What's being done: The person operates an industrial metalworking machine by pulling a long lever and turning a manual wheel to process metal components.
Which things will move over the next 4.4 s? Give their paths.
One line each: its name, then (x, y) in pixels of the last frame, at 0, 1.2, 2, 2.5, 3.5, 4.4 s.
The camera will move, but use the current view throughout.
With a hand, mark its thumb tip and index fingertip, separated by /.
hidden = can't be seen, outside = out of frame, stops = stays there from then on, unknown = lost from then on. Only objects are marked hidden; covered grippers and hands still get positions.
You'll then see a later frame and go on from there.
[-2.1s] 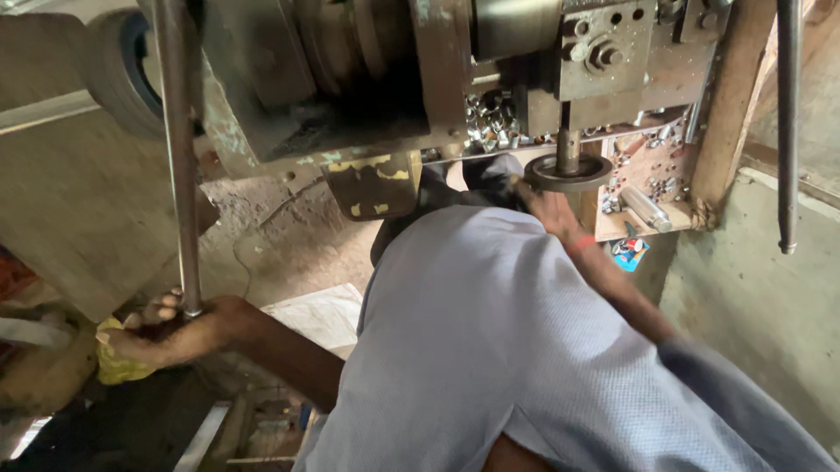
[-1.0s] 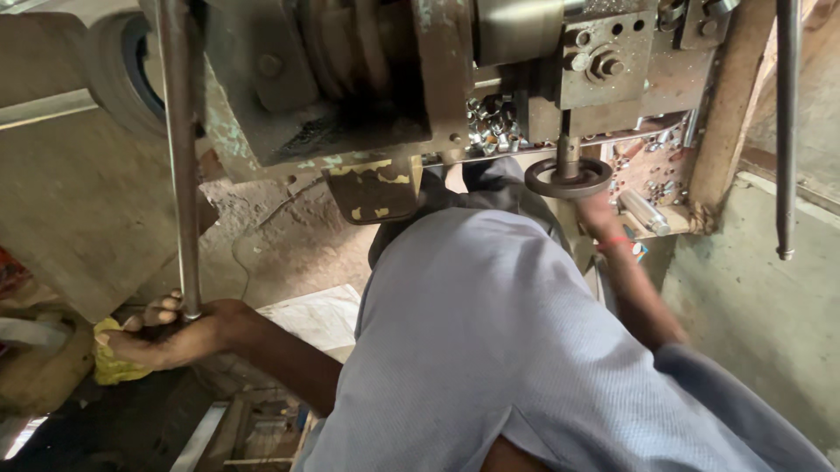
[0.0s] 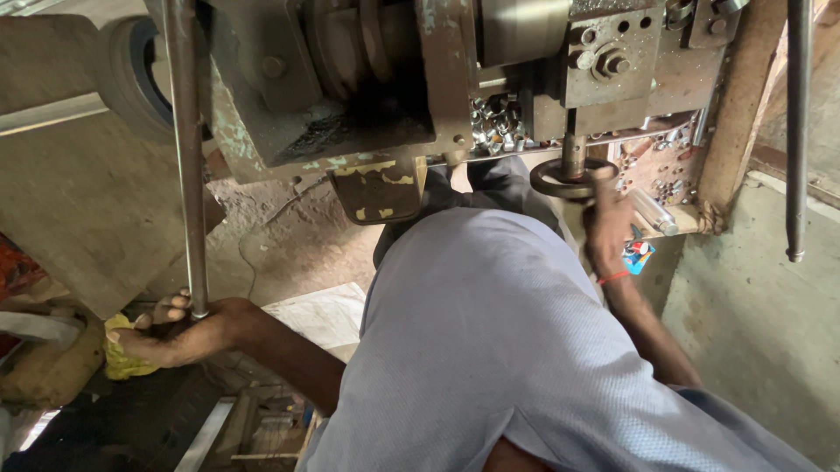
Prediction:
left hand: (152, 328)/(107, 338) (129, 349)/(135, 329) (130, 350)/(129, 318) (145, 335)/(122, 327) (131, 351)/(134, 330) (131, 346)/(129, 325)
right hand: (596, 164)/(565, 187) (577, 179)/(568, 169) (656, 141)/(594, 155) (554, 174)/(551, 166) (566, 179)/(556, 175) (656, 139)/(603, 171)

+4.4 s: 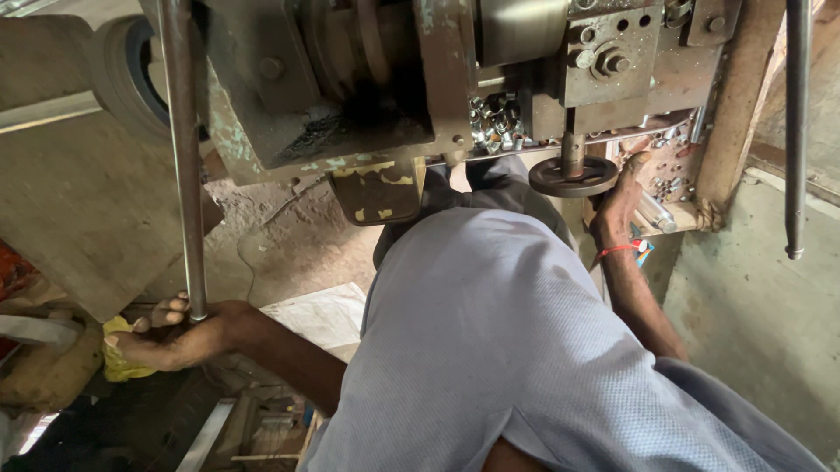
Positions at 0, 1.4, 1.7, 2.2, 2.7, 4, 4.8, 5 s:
left hand: (129, 348)/(126, 327) (150, 331)/(111, 338) (174, 306)/(120, 339) (130, 356)/(132, 317) (147, 336)/(123, 336) (123, 353)/(142, 316) (133, 352)/(125, 321) (130, 349)/(126, 315)
right hand: (655, 139)/(602, 171) (577, 173)/(563, 164) (574, 173)/(555, 206) (649, 144)/(586, 164) (530, 185)/(517, 172) (552, 174)/(543, 191) (645, 148)/(592, 178) (535, 181)/(532, 182)

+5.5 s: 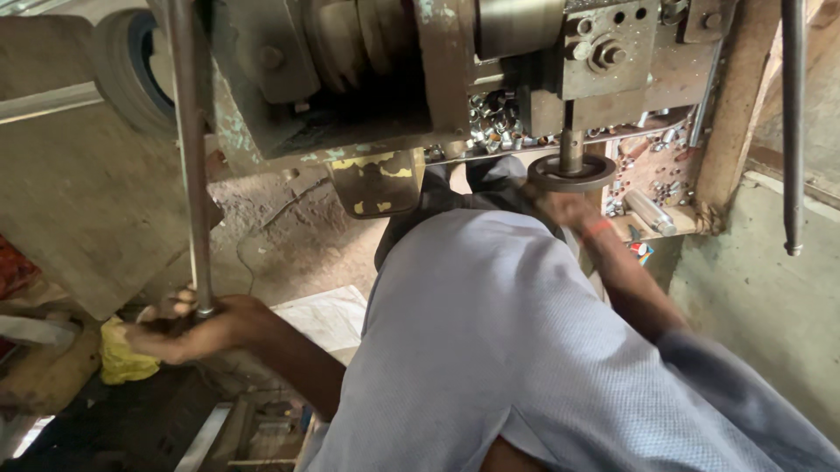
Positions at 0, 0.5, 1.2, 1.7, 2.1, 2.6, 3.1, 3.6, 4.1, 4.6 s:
left hand: (177, 319)/(125, 341) (118, 345)/(140, 314) (116, 344)/(146, 317) (118, 342)/(142, 315) (125, 344)/(131, 312) (145, 328)/(122, 323) (125, 346)/(134, 317) (138, 342)/(123, 320) (122, 344)/(135, 313) (146, 348)/(155, 319)
right hand: (544, 186)/(537, 176) (567, 181)/(550, 185) (651, 136)/(587, 154) (553, 177)/(538, 186) (574, 207)/(559, 198) (531, 186)/(532, 176) (544, 179)/(536, 186) (647, 133)/(587, 150) (526, 177)/(527, 176) (540, 174)/(534, 164)

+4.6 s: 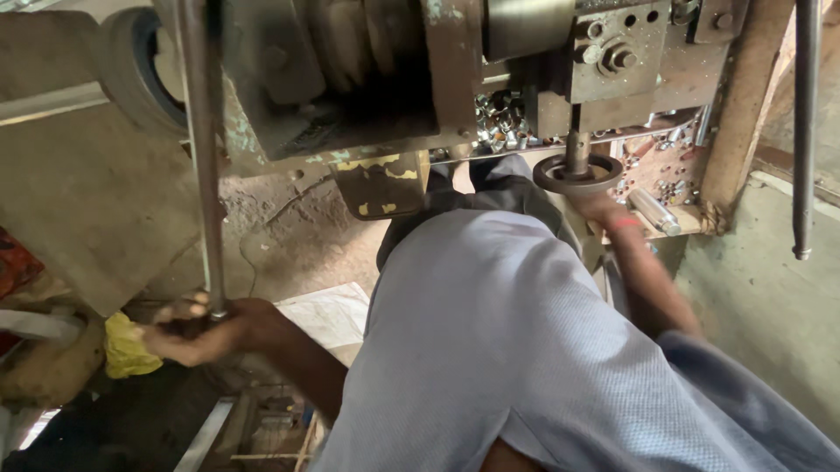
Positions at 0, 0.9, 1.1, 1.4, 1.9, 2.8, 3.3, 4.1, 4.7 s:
long steel lever: (205, 159) (196, 157) (195, 158) (194, 157) (191, 155) (193, 152) (190, 153) (188, 151) (202, 155)
left hand: (150, 347)/(159, 317) (129, 340)/(141, 321) (140, 347)/(149, 310) (161, 328)/(115, 331) (155, 323)/(115, 332) (157, 311)/(110, 327) (121, 341)/(146, 312) (116, 337)/(147, 313) (159, 342)/(154, 321)
right hand: (545, 174)/(539, 165) (613, 160)/(578, 174) (660, 139)/(597, 150) (663, 137)/(593, 147) (557, 170)/(556, 156) (577, 177)/(567, 180) (647, 153)/(594, 162) (538, 182)/(546, 175) (555, 167)/(550, 158)

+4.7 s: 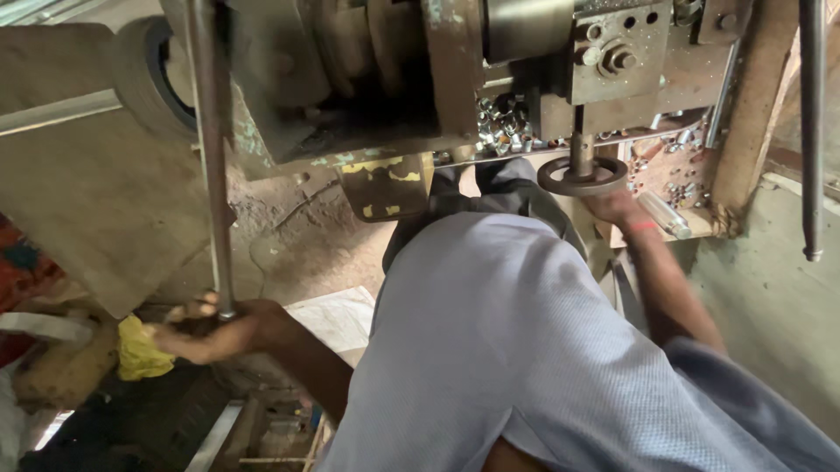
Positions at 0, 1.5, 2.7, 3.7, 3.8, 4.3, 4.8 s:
left hand: (169, 342)/(166, 322) (133, 341)/(167, 315) (148, 331)/(121, 319) (134, 343)/(159, 313) (133, 339)/(159, 312) (144, 333)/(142, 310) (199, 300)/(153, 332)
right hand: (560, 169)/(555, 161) (666, 137)/(605, 167) (536, 186)/(546, 192) (660, 146)/(601, 160) (660, 140)/(602, 164) (541, 186)/(533, 175) (552, 182)/(538, 175)

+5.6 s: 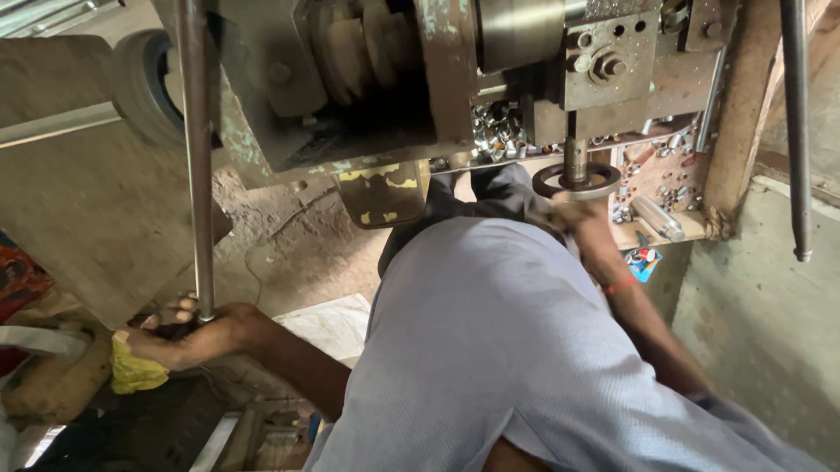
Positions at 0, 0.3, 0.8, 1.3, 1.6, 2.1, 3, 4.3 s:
left hand: (141, 351)/(146, 316) (169, 329)/(135, 325) (139, 353)/(149, 317) (153, 353)/(129, 320) (185, 330)/(156, 335) (133, 345)/(141, 320) (128, 351)/(152, 321) (191, 303)/(137, 342)
right hand: (557, 185)/(552, 192) (655, 149)/(596, 160) (669, 148)/(604, 168) (594, 177)/(584, 179) (548, 178)/(550, 175) (571, 195)/(555, 188) (654, 150)/(592, 163) (541, 186)/(535, 177)

